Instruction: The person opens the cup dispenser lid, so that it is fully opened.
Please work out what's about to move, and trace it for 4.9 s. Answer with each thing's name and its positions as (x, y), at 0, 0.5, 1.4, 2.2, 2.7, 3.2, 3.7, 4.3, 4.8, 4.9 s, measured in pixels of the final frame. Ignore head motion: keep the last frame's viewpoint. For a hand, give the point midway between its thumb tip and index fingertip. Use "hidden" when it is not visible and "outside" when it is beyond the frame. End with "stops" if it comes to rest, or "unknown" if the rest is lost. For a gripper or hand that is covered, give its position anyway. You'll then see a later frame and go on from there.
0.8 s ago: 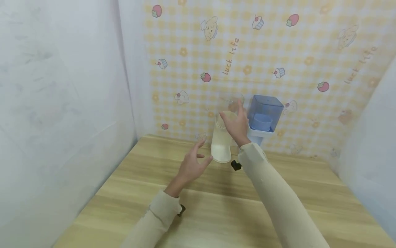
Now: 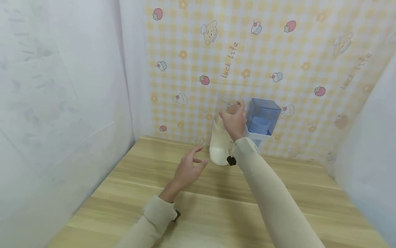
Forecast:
cream cup dispenser stand: (220, 140) (220, 141) (219, 144) (221, 157) (225, 168) (227, 179) (228, 184) stops
clear plastic dispenser lid: (229, 110) (228, 111) (228, 115) (234, 125) (237, 134) (240, 143) (242, 149) stops
left hand: (203, 155) (203, 156) (202, 154) (202, 156) (205, 157) (208, 161) (216, 166) stops
right hand: (227, 105) (228, 106) (231, 110) (241, 123) (244, 132) (249, 140) (251, 144) stops

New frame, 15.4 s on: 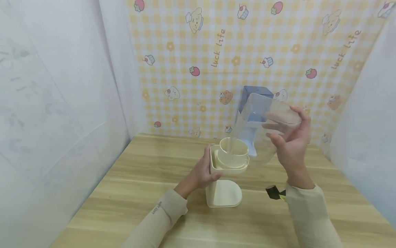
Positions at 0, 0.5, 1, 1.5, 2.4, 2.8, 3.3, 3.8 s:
clear plastic dispenser lid: (267, 128) (279, 129) (288, 132) (289, 140) (282, 152) (276, 158) (274, 163) (274, 166)
right hand: (281, 120) (292, 121) (302, 126) (300, 134) (291, 150) (288, 154) (284, 158) (283, 162)

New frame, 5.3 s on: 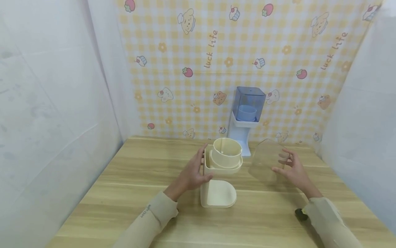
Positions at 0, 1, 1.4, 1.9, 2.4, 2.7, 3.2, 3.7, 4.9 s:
cream cup dispenser stand: (222, 172) (214, 165) (211, 163) (209, 161) (208, 157) (208, 155) (209, 150) (209, 147) (209, 138)
clear plastic dispenser lid: (269, 162) (269, 157) (269, 155) (269, 154) (269, 153) (269, 152) (270, 150) (270, 148) (269, 147)
left hand: (208, 158) (198, 151) (193, 147) (199, 144) (201, 142) (202, 140) (202, 137) (201, 133) (202, 125)
right hand: (277, 159) (279, 154) (280, 153) (279, 152) (278, 151) (278, 150) (279, 148) (278, 147) (275, 145)

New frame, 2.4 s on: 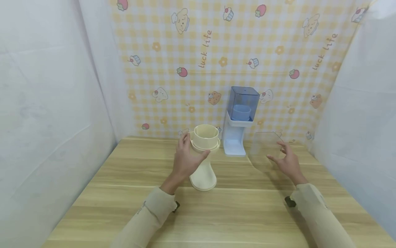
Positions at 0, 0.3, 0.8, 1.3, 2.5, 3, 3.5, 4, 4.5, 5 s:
cream cup dispenser stand: (204, 156) (204, 154) (204, 150) (204, 146) (204, 138) (205, 135) (205, 133) (205, 131) stops
clear plastic dispenser lid: (264, 152) (264, 151) (265, 149) (264, 147) (264, 146) (263, 144) (262, 143) (261, 141) stops
left hand: (197, 142) (197, 140) (197, 137) (197, 133) (197, 125) (197, 122) (198, 120) (198, 118) (199, 116) unknown
right hand: (272, 149) (272, 148) (273, 147) (272, 146) (270, 144) (269, 143) (269, 142) (268, 140) stops

